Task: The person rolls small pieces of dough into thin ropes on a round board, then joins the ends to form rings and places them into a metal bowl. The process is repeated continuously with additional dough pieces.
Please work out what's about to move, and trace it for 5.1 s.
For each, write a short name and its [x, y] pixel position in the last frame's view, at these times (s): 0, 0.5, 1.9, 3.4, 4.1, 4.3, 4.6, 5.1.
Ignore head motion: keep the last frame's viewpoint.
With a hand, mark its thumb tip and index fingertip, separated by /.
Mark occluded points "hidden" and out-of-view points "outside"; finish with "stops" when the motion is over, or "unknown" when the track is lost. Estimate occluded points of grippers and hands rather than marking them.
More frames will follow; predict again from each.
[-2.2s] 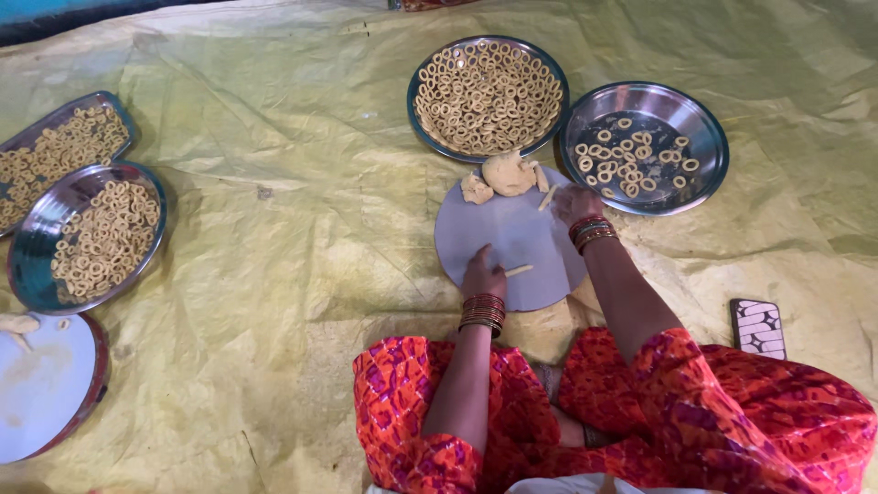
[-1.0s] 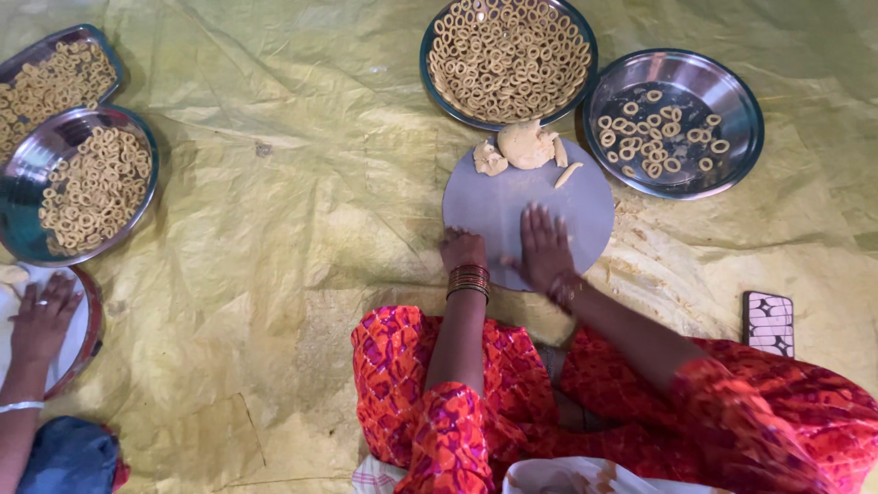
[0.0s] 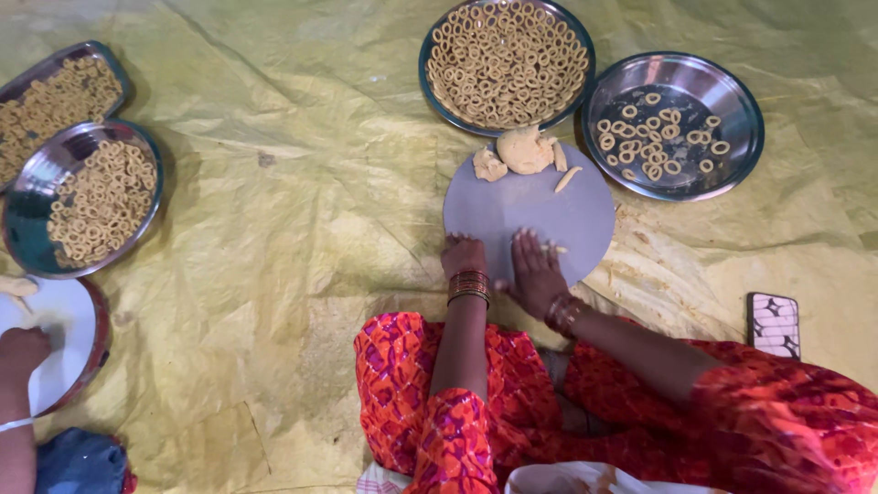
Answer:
long thin dough rope: [543, 246] [542, 227] [540, 247] [534, 260] [534, 256] [539, 256] [545, 241] [550, 226]
right hand: [498, 281]/[519, 232] [511, 229]/[543, 184] [525, 283]/[549, 231] [524, 312]/[544, 262] [512, 306]/[532, 255] [495, 298]/[504, 245] [492, 264]/[509, 216] [503, 222]/[536, 187]

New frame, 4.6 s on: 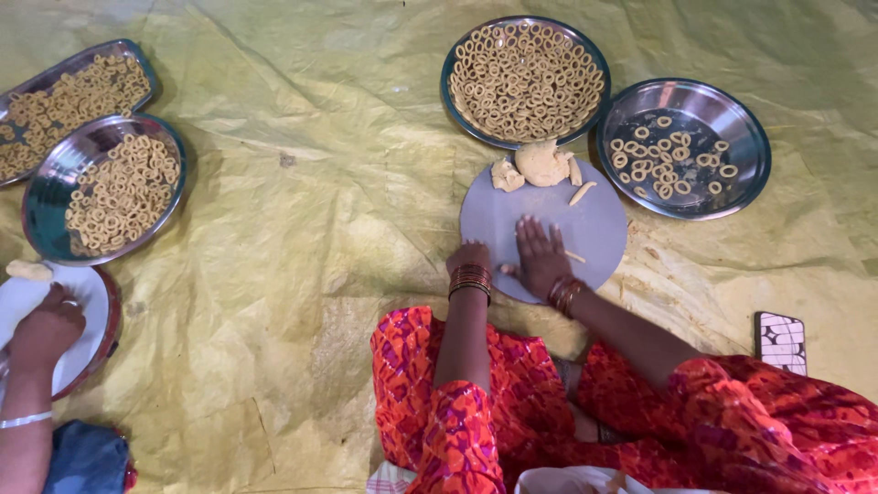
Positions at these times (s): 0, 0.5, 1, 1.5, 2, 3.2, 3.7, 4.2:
long thin dough rope: [554, 247] [560, 233] [557, 239] [545, 256] [545, 265] [559, 252] [573, 230] [575, 228]
left hand: [481, 248]/[481, 251] [478, 246]/[480, 241] [484, 251]/[480, 239] [496, 292]/[483, 247] [492, 282]/[478, 245] [495, 295]/[479, 243] stops
right hand: [502, 267]/[521, 222] [515, 227]/[548, 194] [519, 241]/[552, 206] [512, 290]/[532, 243] [512, 313]/[532, 264] [543, 287]/[566, 240] [559, 239]/[595, 203] [561, 231]/[595, 197]

